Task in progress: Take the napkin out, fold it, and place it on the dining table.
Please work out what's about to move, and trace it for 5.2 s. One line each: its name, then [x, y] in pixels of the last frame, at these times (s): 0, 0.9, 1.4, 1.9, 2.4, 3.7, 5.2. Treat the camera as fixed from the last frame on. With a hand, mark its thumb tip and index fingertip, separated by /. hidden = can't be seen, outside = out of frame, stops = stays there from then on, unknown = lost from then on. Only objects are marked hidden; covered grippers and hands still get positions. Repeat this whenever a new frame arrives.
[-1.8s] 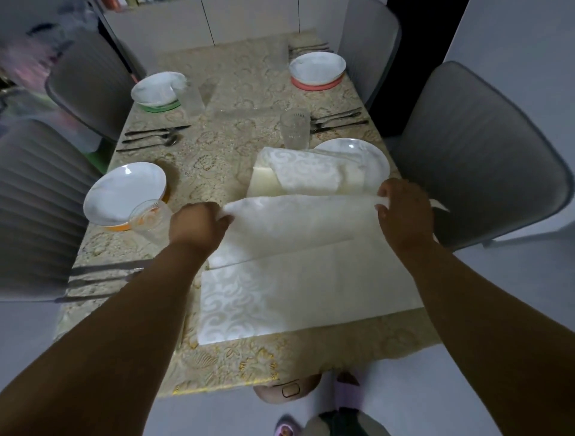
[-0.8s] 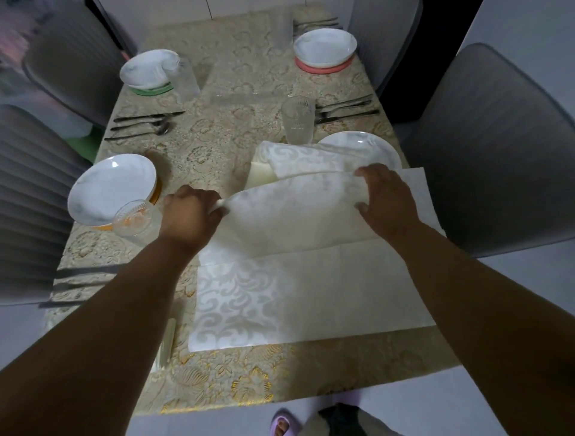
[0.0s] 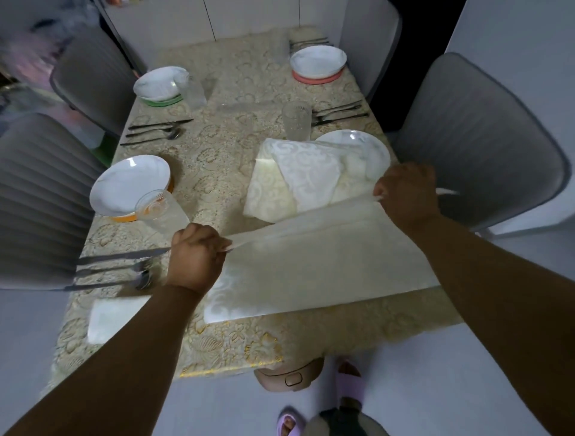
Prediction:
white patterned cloth napkin: [319, 256] [323, 268] [322, 269] [326, 271] [322, 274] [325, 272] [369, 263]
left hand: [221, 250]/[224, 245] [228, 312]/[229, 312] [240, 311]/[230, 322] [311, 286]/[310, 254] [314, 277]/[309, 246] [260, 272]/[247, 249] [318, 229]/[317, 232]
right hand: [392, 196]/[385, 198] [444, 275]/[430, 268] [436, 291]/[431, 276] [444, 300]/[437, 283] [450, 295]/[438, 288] [390, 245]/[410, 222] [302, 284]/[307, 259]

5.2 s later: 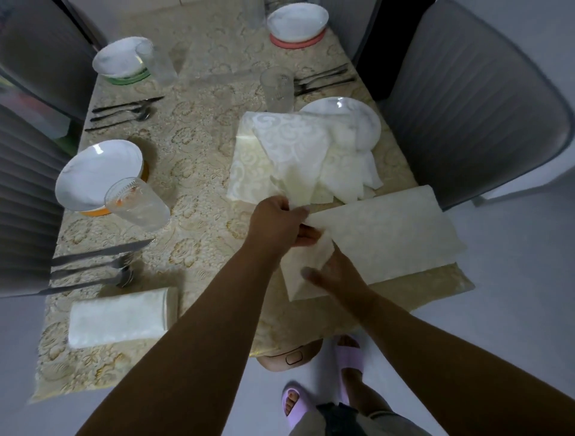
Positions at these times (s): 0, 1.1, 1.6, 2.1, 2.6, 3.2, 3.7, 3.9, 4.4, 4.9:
white patterned cloth napkin: [364, 241] [337, 245] [331, 254] [335, 251] [344, 249] [331, 236] [277, 235] [283, 274] [289, 283] [291, 285]
left hand: [308, 208]/[307, 212] [282, 261]/[267, 266] [293, 286]/[295, 271] [293, 255]/[282, 265] [335, 209]/[312, 205] [302, 203]/[312, 199] [244, 252]/[254, 241] [245, 312]/[263, 304] [252, 300]/[243, 301] [252, 328]/[255, 310]
right hand: [294, 269]/[298, 241] [327, 260]/[342, 257] [354, 251]/[363, 242] [372, 222]/[378, 231] [386, 215]/[388, 226] [362, 201]/[357, 197] [311, 236]/[311, 231] [333, 305]/[318, 298] [325, 271]/[335, 283] [334, 294]/[342, 300]

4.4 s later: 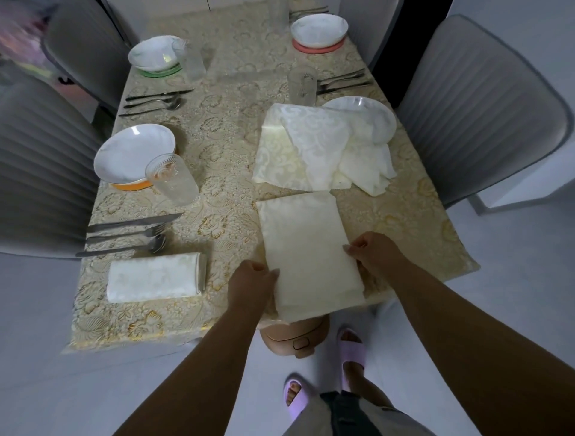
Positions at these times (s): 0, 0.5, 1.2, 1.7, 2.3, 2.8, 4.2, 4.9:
white patterned cloth napkin: [310, 254] [311, 257] [306, 257] [308, 256] [311, 256] [310, 258] [304, 230] [302, 228]
left hand: [276, 268]/[266, 270] [275, 292]/[277, 279] [275, 265]/[255, 250] [289, 262]/[273, 238] [284, 281]/[271, 268] [300, 329]/[294, 296] [299, 251]/[296, 234] [298, 272]/[296, 234]
right hand: [343, 245]/[353, 255] [351, 267]/[357, 273] [298, 249]/[301, 216] [317, 244]/[316, 215] [350, 255]/[360, 248] [346, 332]/[339, 286] [334, 230]/[343, 210] [327, 253]/[318, 231]

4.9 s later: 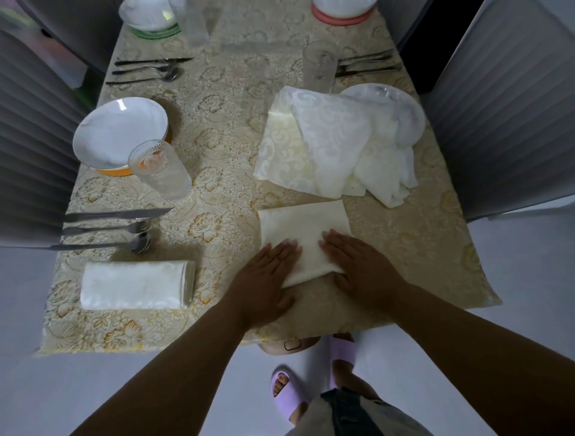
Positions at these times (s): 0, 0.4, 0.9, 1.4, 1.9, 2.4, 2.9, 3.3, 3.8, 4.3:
white patterned cloth napkin: [305, 239] [307, 233] [302, 221] [309, 220] [307, 222] [307, 221] [301, 222] stops
left hand: [297, 290]/[298, 246] [265, 255]/[264, 240] [259, 216]/[253, 224] [318, 241]/[308, 213] [299, 230]/[286, 204] [286, 218]/[270, 202] [253, 222]/[258, 220] [256, 223]/[262, 226] [254, 224]/[256, 236] [249, 216]/[251, 225]
right hand: [331, 272]/[323, 243] [344, 260]/[333, 236] [336, 206]/[349, 220] [334, 204]/[343, 190] [316, 216]/[323, 192] [331, 204]/[341, 210] [339, 200]/[343, 206] stops

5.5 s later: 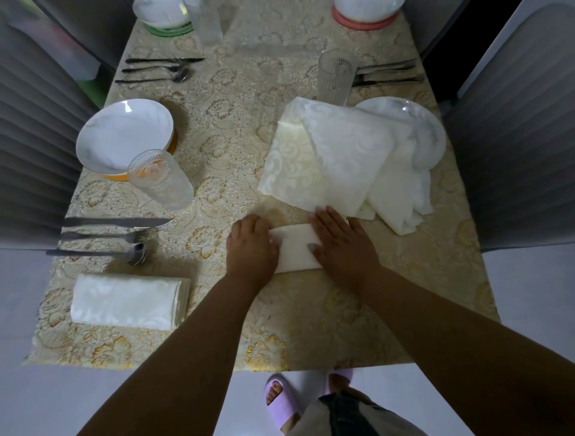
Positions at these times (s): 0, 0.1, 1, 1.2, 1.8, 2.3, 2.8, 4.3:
white patterned cloth napkin: [296, 247] [295, 248] [318, 283] [317, 283] [325, 288] [243, 288] [135, 301] [122, 300]
left hand: [275, 238]/[266, 224] [274, 234]/[266, 226] [296, 269]/[288, 273] [295, 272]/[287, 275] [297, 281]/[287, 279] [205, 262]/[202, 268] [82, 270]/[82, 266] [178, 233]/[142, 202]
right hand: [313, 243]/[314, 214] [310, 245]/[317, 226] [310, 252]/[318, 255] [311, 255]/[317, 253] [315, 271]/[321, 253] [244, 272]/[257, 269] [134, 276]/[154, 272] [355, 166]/[382, 183]

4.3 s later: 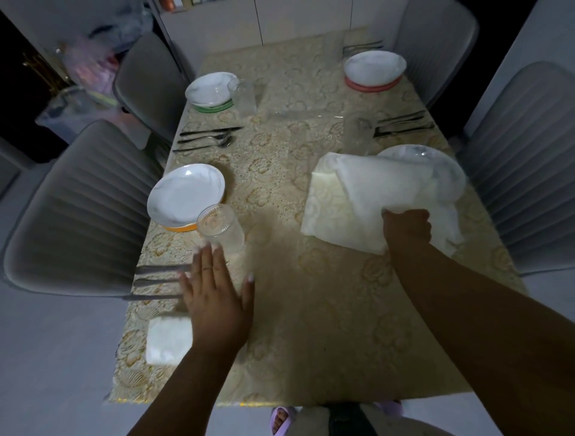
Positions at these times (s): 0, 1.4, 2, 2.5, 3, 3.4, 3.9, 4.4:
white damask cloth napkin: [385, 191] [373, 149] [351, 65] [335, 117] [352, 101] [374, 226] [371, 334] [355, 293]
left hand: [249, 272]/[216, 248] [352, 124]/[362, 125] outside [276, 19]/[281, 21] outside [256, 212]/[263, 204] [264, 391]/[272, 381] [256, 425]/[259, 386]
right hand: [387, 205]/[413, 218] [411, 144]/[387, 165] [427, 114]/[435, 116] [414, 114]/[409, 121] outside [574, 160]/[538, 165] outside [424, 270]/[423, 258]

